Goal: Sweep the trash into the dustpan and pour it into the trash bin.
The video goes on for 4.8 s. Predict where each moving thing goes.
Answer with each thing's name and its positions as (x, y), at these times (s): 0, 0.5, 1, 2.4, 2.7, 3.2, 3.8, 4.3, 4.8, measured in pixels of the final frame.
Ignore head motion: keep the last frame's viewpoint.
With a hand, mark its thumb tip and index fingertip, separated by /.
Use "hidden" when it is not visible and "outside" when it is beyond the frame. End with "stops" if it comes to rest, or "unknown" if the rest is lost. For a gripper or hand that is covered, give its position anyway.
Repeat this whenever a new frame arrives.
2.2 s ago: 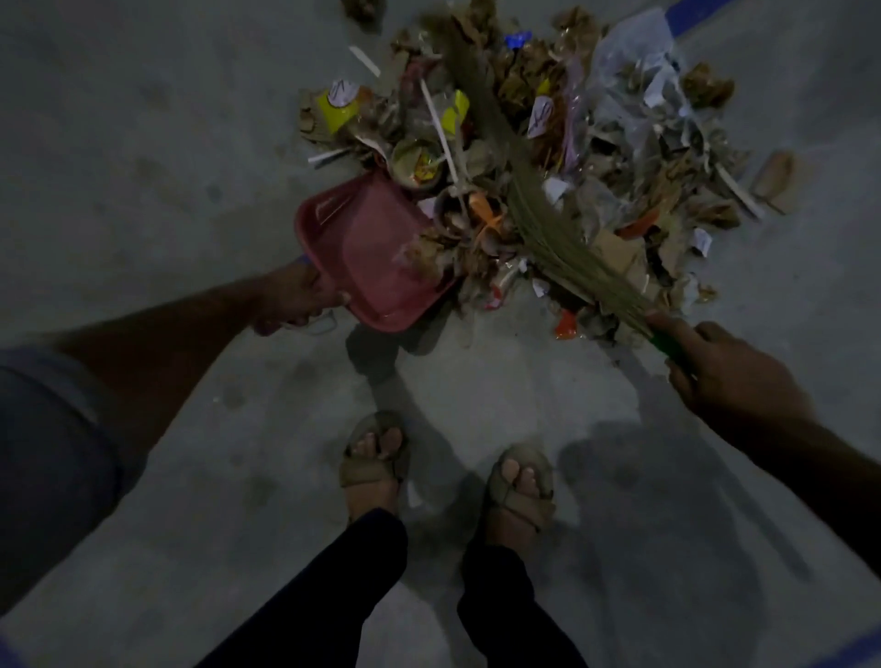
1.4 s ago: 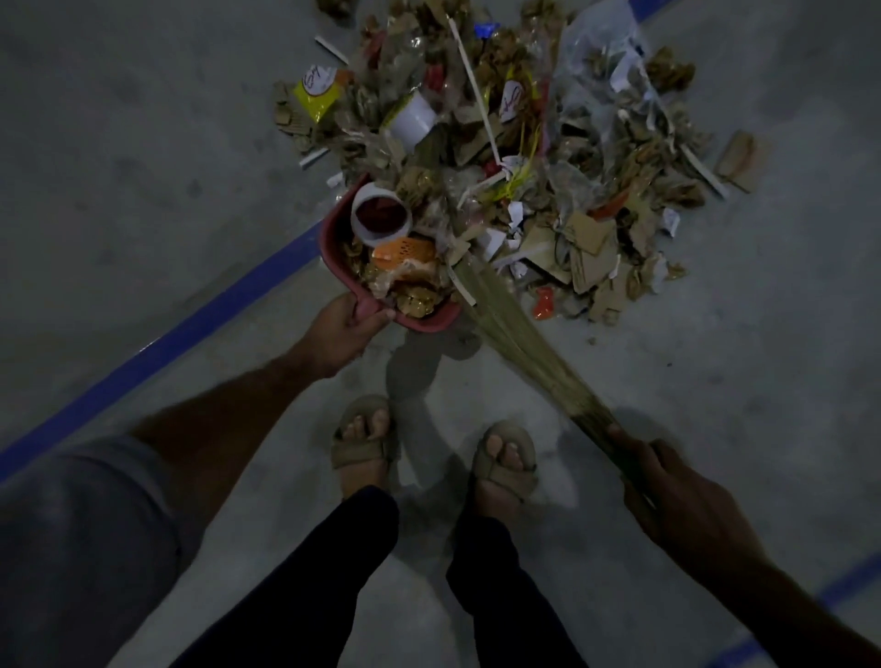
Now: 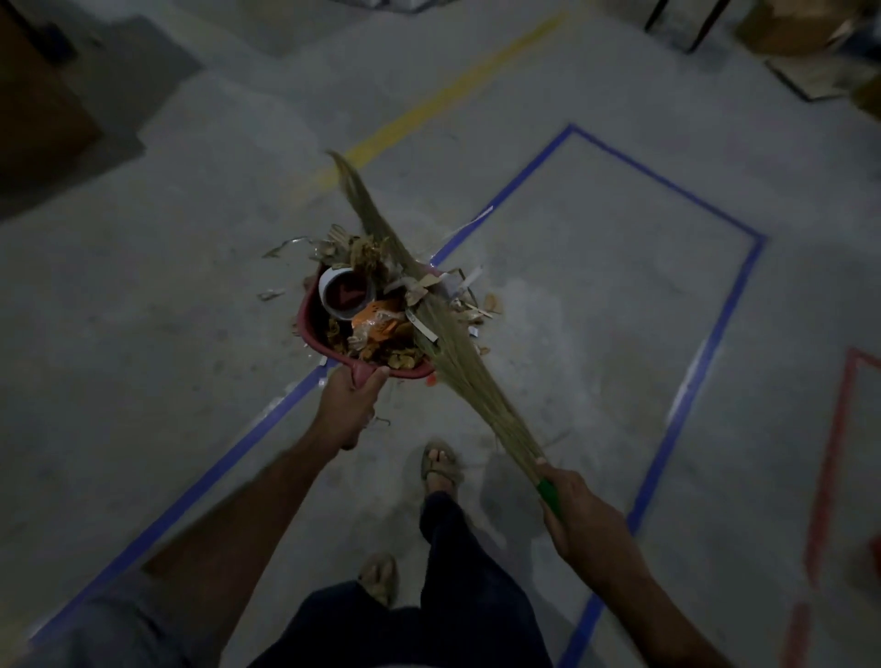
red plastic dustpan: (361, 325) (501, 406) outside hidden hidden outside outside outside outside
straw broom with green handle: (465, 372) (607, 480) outside hidden hidden outside outside outside outside
left hand: (383, 368)/(362, 388) (509, 460)/(490, 482) outside unknown
right hand: (541, 509)/(538, 466) outside/(691, 641) outside unknown

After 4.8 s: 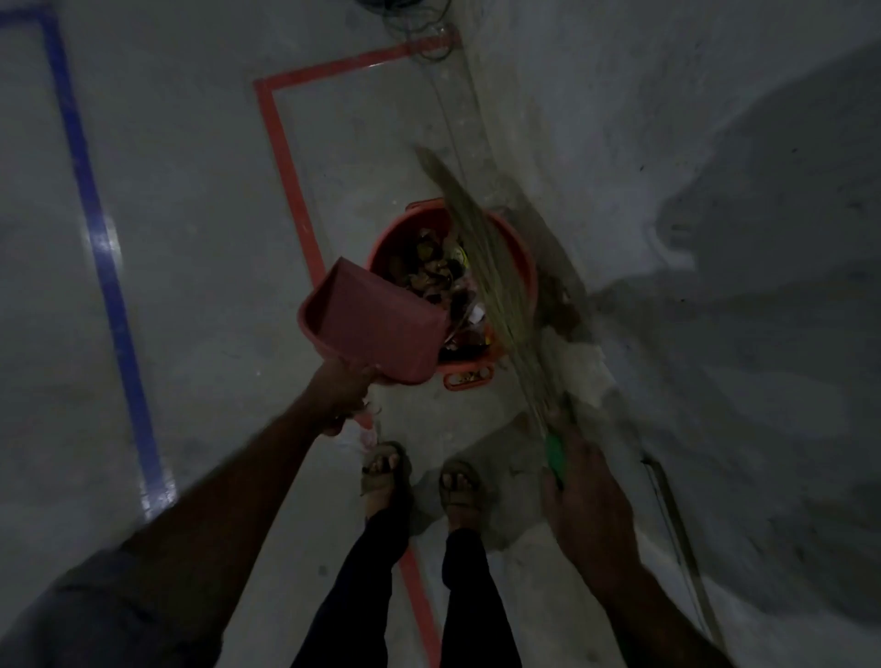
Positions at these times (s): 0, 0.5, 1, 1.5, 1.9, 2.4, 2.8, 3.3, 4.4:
red plastic dustpan: (372, 325) (370, 344) (362, 365) outside hidden hidden hidden hidden outside
straw broom with green handle: (509, 317) (464, 333) (519, 336) (58, 579) hidden hidden hidden hidden outside
left hand: (380, 362)/(372, 368) (370, 389)/(361, 406) (371, 429)/(356, 454) outside unknown
right hand: (549, 463)/(563, 422) (496, 396)/(498, 361) (592, 526)/(599, 476) outside/(447, 640) outside unknown

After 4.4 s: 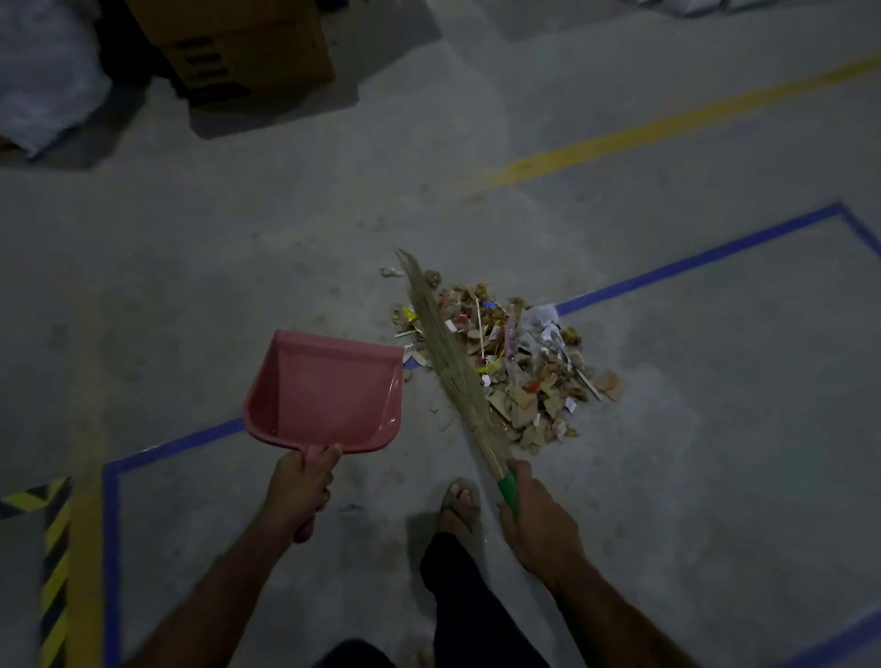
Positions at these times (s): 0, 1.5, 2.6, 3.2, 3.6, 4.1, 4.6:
red plastic dustpan: (328, 394) (360, 354) (363, 332) (380, 325) (403, 315) (426, 326) (429, 308)
straw broom with green handle: (457, 375) (462, 402) (449, 349) (495, 348) (479, 357) (469, 365) (478, 342)
pile of cardboard and wrapper scraps: (509, 358) (509, 358) (490, 340) (489, 341) (494, 346) (504, 342) (509, 379)
left hand: (337, 448)/(328, 464) (356, 383)/(346, 390) (352, 358)/(343, 359) (366, 343)/(358, 345) (384, 325)/(373, 323) (418, 341)/(415, 341) (423, 330)/(418, 329)
right hand: (480, 498)/(508, 463) (497, 471)/(502, 454) (468, 418)/(481, 400) (494, 401)/(505, 381) (484, 414)/(489, 396) (471, 421)/(477, 402) (489, 448)/(500, 418)

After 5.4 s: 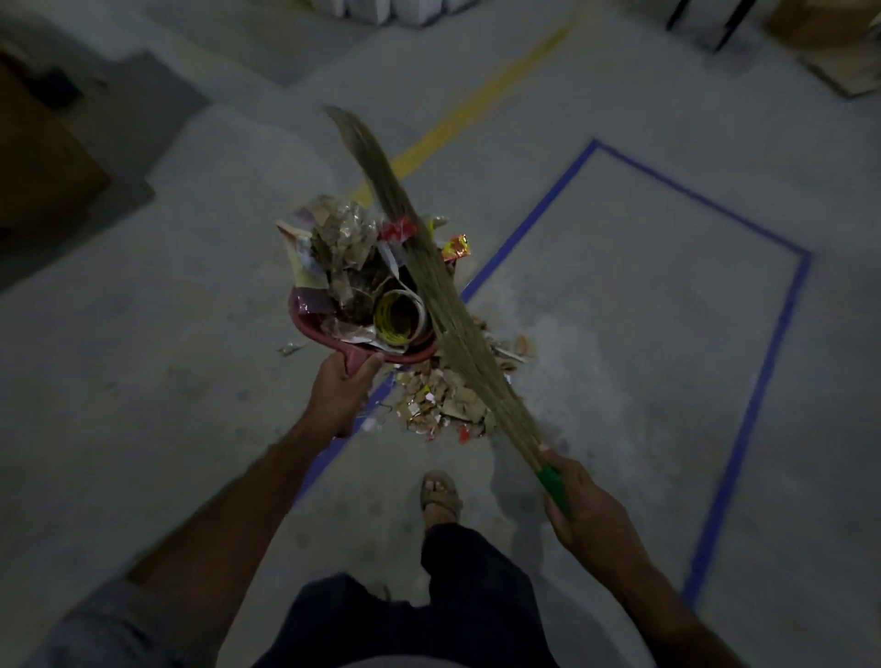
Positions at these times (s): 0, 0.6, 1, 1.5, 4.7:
red plastic dustpan: (358, 311) (418, 396) (763, 517) outside outside
straw broom with green handle: (460, 336) (542, 455) outside outside outside
left hand: (377, 353)/(366, 372) (433, 445)/(413, 477) (758, 571)/(728, 599) outside outside
right hand: (544, 510)/(540, 451) outside/(626, 626) outside outside outside

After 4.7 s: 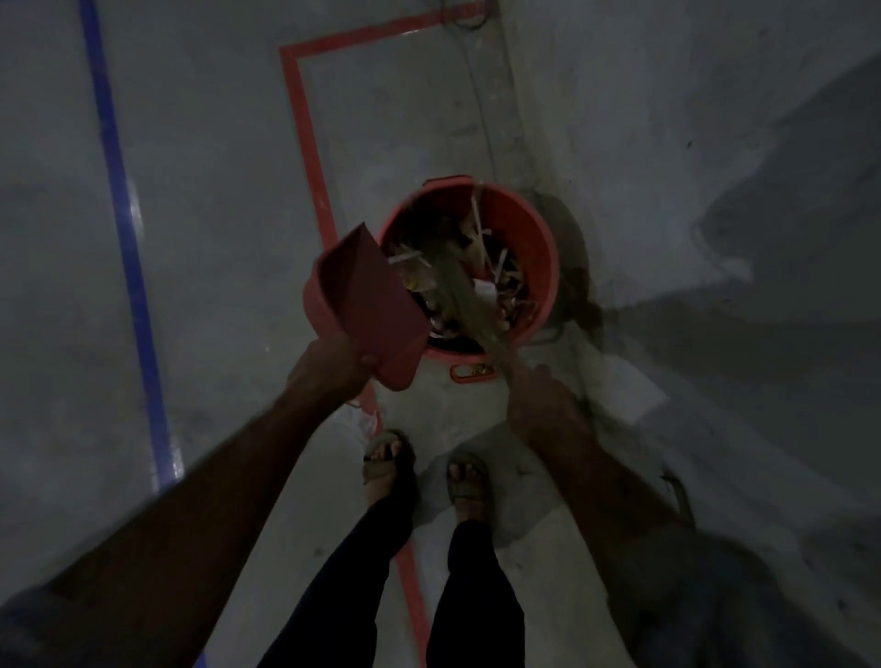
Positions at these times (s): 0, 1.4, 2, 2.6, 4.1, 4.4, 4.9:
red plastic dustpan: (366, 309) hidden hidden hidden outside outside outside
straw broom with green handle: (474, 311) hidden hidden hidden outside outside outside
right hand: (524, 368)/(516, 354) outside unknown

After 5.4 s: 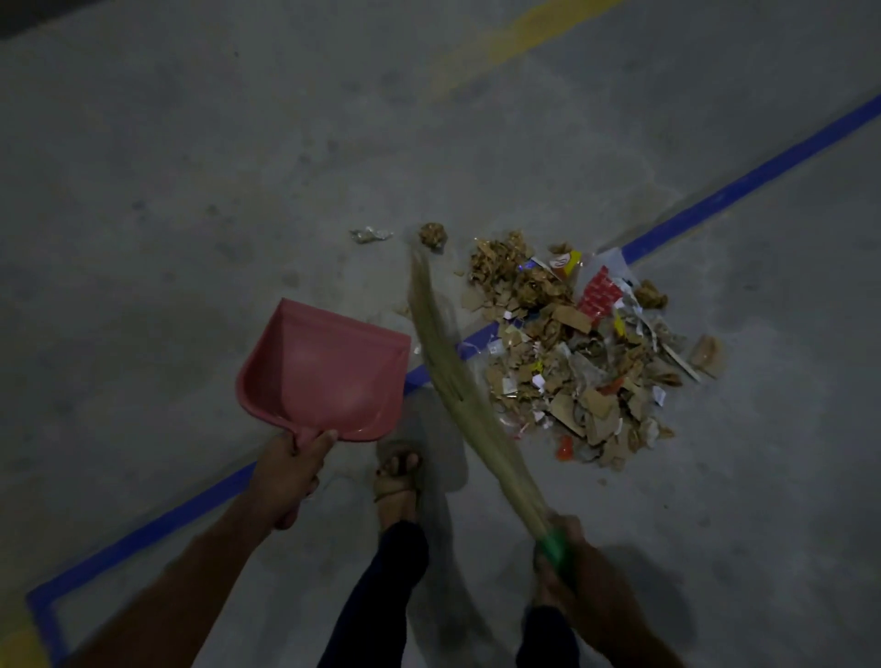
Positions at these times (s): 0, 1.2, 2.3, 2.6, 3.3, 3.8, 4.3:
red plastic dustpan: (328, 372) (283, 332) (422, 389) (450, 410) (416, 335) (397, 328) (459, 349)
straw broom with green handle: (479, 424) (396, 276) (574, 445) (602, 470) (520, 317) (514, 315) (591, 417)
pile of cardboard and wrapper scraps: (578, 347) (578, 347) (593, 351) (596, 356) (593, 342) (593, 342) (606, 346)
left hand: (333, 431)/(320, 448) (283, 380)/(274, 397) (399, 441)/(386, 450) (429, 463)/(417, 469) (412, 376)/(403, 391) (385, 374)/(373, 388) (443, 396)/(429, 405)
right hand: (535, 567)/(539, 517) (412, 330)/(424, 315) (610, 572)/(630, 539) (655, 636)/(676, 598) (531, 386)/(549, 369) (515, 375)/(535, 369) (608, 534)/(631, 505)

